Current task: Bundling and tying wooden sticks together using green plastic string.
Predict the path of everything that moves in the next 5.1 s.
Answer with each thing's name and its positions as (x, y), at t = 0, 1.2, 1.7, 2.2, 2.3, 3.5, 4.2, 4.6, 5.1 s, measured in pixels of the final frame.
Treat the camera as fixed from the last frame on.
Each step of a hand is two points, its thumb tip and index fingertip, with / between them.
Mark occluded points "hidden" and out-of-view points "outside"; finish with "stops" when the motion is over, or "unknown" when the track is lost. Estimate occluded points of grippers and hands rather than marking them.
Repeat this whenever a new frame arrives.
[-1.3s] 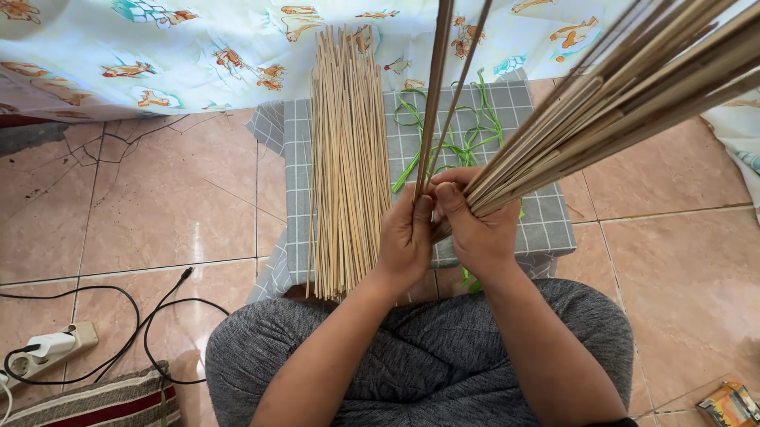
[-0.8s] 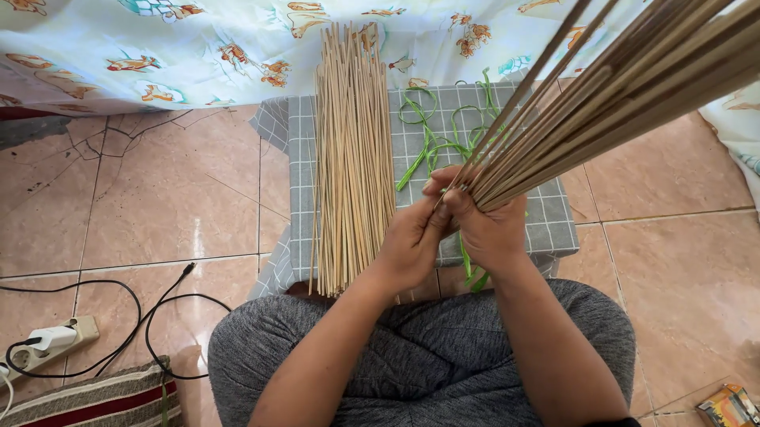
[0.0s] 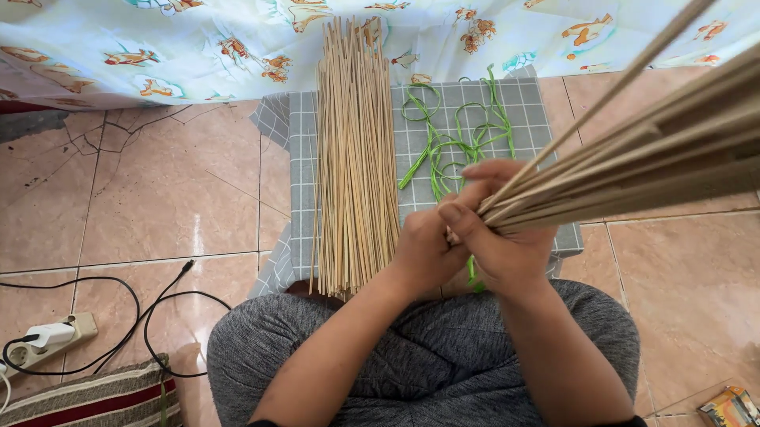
bundle of thin wooden sticks: (606, 166) (588, 153) (581, 137) (597, 147) (598, 147) (389, 112) (445, 100) (358, 116) (288, 125)
green plastic string: (429, 130) (429, 130) (429, 130) (429, 130) (429, 130) (429, 130) (449, 187) (451, 192) (510, 176)
left hand: (485, 230)/(465, 223) (450, 228)/(445, 232) (457, 233)/(447, 230) (465, 232)/(443, 244) (473, 232)/(453, 235) (423, 184)/(419, 212) (452, 197)/(449, 185) (423, 184)/(428, 189) (361, 163)/(371, 166)
right hand: (444, 207)/(474, 169) (426, 198)/(432, 180) (425, 203)/(452, 149) (439, 190)/(451, 166) (442, 197)/(475, 145) (498, 198)/(472, 182) (464, 191)/(462, 182) (458, 201)/(455, 200) (719, 136)/(714, 94)

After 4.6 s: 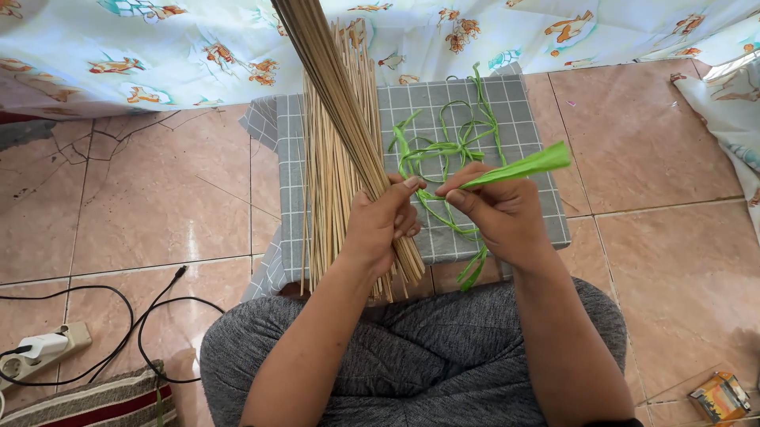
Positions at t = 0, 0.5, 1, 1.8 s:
bundle of thin wooden sticks: (344, 113) (275, 124) (267, 121) (254, 131)
green plastic string: (437, 185) (494, 168) (397, 184) (409, 195)
left hand: (411, 179)/(416, 184) (350, 160)/(360, 163) (334, 156)/(359, 192) (394, 212)/(394, 196)
right hand: (446, 195)/(443, 195) (695, 125)/(689, 84) (491, 188)/(481, 175) (408, 250)/(421, 248)

